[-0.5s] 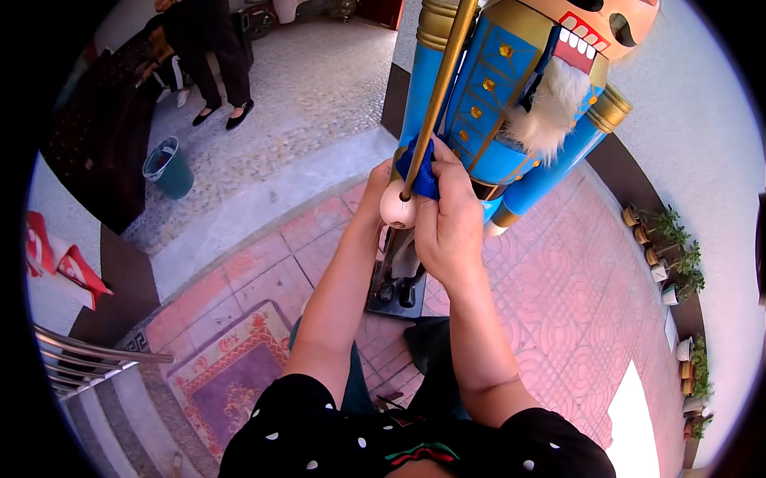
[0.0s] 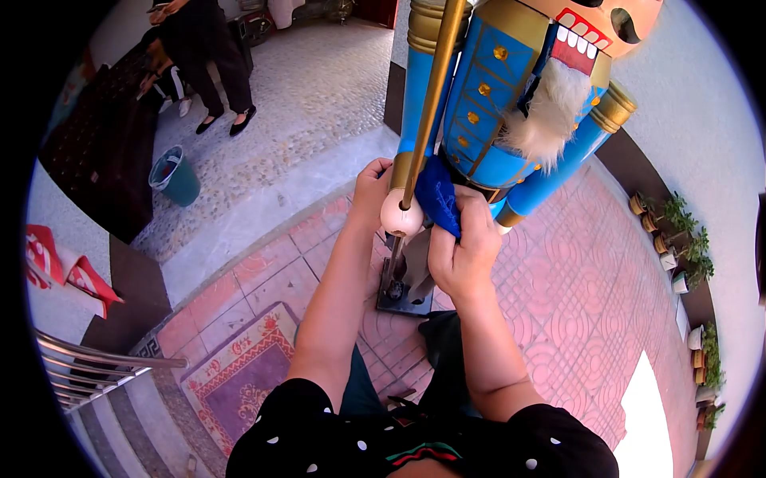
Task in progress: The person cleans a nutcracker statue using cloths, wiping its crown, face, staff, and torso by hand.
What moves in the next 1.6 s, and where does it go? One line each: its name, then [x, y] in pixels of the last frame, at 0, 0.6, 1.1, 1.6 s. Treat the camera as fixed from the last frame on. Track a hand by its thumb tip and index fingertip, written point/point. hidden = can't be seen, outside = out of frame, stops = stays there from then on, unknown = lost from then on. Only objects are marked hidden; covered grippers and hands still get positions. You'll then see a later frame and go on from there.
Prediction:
blue and gray cloth: [436, 201] [445, 217] [418, 223] [282, 203]
left hand: [401, 163]/[401, 166] [378, 169]/[384, 169] [372, 172]/[380, 172] [247, 175]/[258, 168]
right hand: [451, 213]/[448, 204] [469, 233]/[454, 225] [422, 244]/[432, 241] [402, 287]/[401, 258]

